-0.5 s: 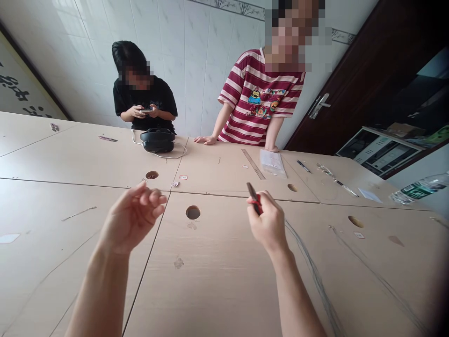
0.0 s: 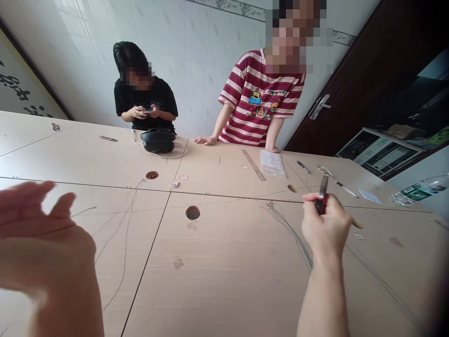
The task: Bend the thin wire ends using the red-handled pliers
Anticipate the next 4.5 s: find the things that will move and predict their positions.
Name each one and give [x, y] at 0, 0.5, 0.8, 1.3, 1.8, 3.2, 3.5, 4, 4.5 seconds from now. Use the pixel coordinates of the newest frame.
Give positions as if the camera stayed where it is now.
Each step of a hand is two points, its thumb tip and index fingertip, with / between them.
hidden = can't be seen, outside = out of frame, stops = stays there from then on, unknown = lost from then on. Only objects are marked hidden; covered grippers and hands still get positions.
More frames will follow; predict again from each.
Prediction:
red-handled pliers: [321, 197] [246, 213] [236, 215] [227, 215] [231, 214] [230, 214] [225, 215] stops
single thin wire: [189, 204] [189, 240] [203, 236] [190, 217] [217, 212] [216, 203] [213, 209] stops
right hand: [309, 203]/[305, 201] [249, 214]/[244, 220] [242, 219]/[238, 224] [233, 219]/[231, 226] [236, 218]/[234, 224] [234, 220]/[230, 224] [232, 221]/[226, 225] stops

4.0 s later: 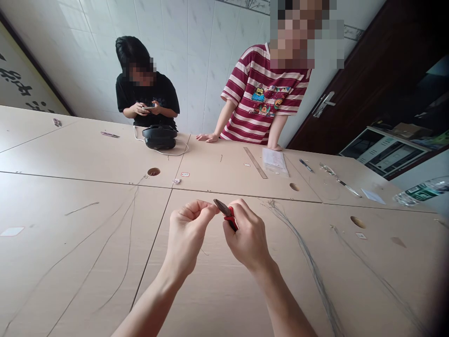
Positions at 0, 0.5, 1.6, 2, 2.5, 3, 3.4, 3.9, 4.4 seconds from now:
red-handled pliers: [227, 213] [227, 213] [230, 210] [230, 210] [248, 206] [246, 209] [247, 210] [245, 213] [244, 213]
single thin wire: [215, 206] [215, 206] [222, 207] [222, 206] [227, 210] [226, 212] [225, 213] stops
left hand: [218, 206]/[214, 219] [218, 206]/[214, 218] [220, 206]/[220, 215] [220, 206]/[220, 212] [223, 212]/[221, 223] [224, 214]/[223, 218] [223, 217]/[224, 214] [219, 214]/[218, 223] [218, 218]/[223, 213]
right hand: [232, 218]/[228, 223] [232, 217]/[230, 223] [235, 215]/[234, 220] [233, 218]/[228, 219] [234, 210]/[234, 217] [231, 212]/[235, 223] [232, 212]/[237, 222] [233, 212]/[237, 220] [232, 214]/[237, 224]

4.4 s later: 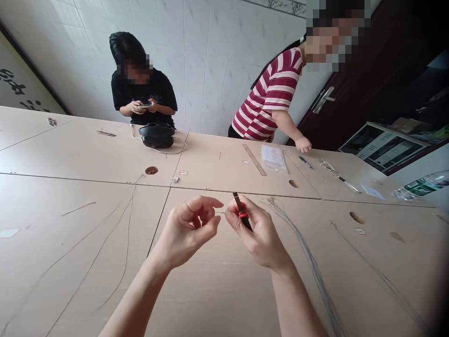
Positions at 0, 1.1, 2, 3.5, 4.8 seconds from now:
single thin wire: [221, 213] [222, 215] [223, 213] [222, 213] [197, 198]
left hand: [215, 217]/[220, 212] [216, 214]/[214, 226] [218, 216]/[215, 221] [214, 216]/[215, 223] [142, 178]/[153, 171]
right hand: [229, 212]/[235, 223] [227, 216]/[232, 223] [229, 213]/[232, 220] [229, 215]/[233, 222] [240, 209]/[243, 217]

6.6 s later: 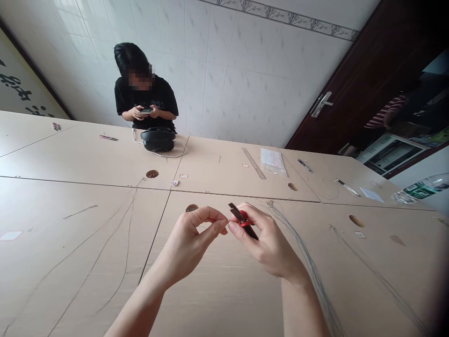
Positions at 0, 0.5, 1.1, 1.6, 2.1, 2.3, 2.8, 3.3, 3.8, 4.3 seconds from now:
red-handled pliers: [243, 220] [246, 219] [247, 221] [259, 217] [244, 218] [240, 223] [263, 227] [276, 213] [256, 210] [234, 227]
single thin wire: [227, 222] [208, 229] [209, 230] [228, 223] [198, 215] [192, 217] [210, 226] [241, 225] [220, 230] [203, 221]
left hand: [227, 219]/[227, 233] [211, 204]/[210, 197] [211, 205]/[211, 205] [234, 227]/[247, 281] [123, 193]/[113, 190] [84, 183]/[111, 161] [203, 196]/[219, 202] [238, 241]/[249, 281] [210, 266]/[200, 326] [166, 185]/[194, 177]
right hand: [233, 222]/[237, 231] [236, 219]/[242, 230] [236, 221]/[242, 231] [245, 214]/[252, 225] [234, 217]/[241, 228] [231, 224]/[237, 234] [246, 223]/[254, 233] [260, 208]/[263, 221] [244, 209]/[249, 219] [222, 225]/[228, 233]

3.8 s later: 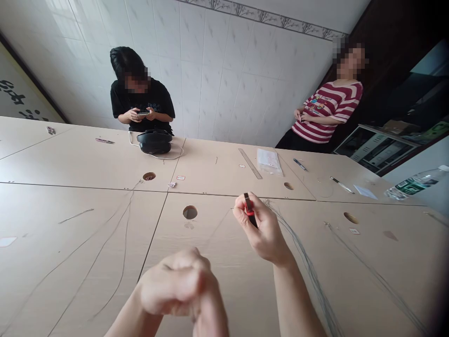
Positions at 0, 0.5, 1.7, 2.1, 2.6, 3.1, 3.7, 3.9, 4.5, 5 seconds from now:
red-handled pliers: [250, 210] [229, 226] [233, 223] [235, 221] [235, 220] [232, 219] [215, 216] stops
single thin wire: [214, 229] [197, 221] [216, 220] [218, 219] [218, 218] [216, 218] [202, 207] [203, 207] [207, 208] [208, 209]
left hand: [203, 263]/[194, 323] [160, 187]/[188, 179] [210, 221]/[210, 225] [212, 213]/[211, 224] [212, 213]/[212, 225] [210, 212]/[207, 225] [198, 206]/[197, 215] [199, 205]/[201, 216] [204, 208]/[205, 221] [207, 209]/[208, 220]
right hand: [238, 208]/[243, 218] [217, 225]/[222, 232] [223, 219]/[225, 226] [225, 218]/[226, 224] [225, 218]/[226, 224] [223, 219]/[224, 224] [221, 228]/[214, 222] [222, 229]/[215, 224] [221, 224]/[217, 225] [220, 223]/[217, 227]

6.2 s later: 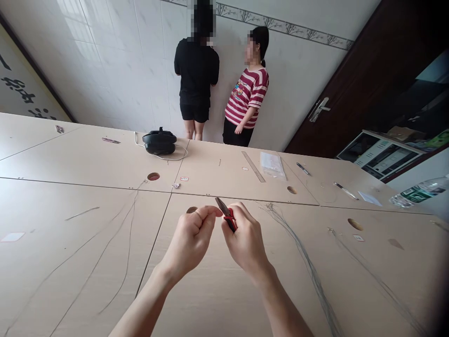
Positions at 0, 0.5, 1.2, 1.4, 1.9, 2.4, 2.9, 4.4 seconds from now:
left hand: [212, 215]/[221, 220] [211, 215]/[220, 221] [212, 215]/[221, 222] [212, 215]/[221, 221] [212, 214]/[221, 221] [215, 214]/[222, 220] [214, 215]/[224, 220] [213, 213]/[209, 224]

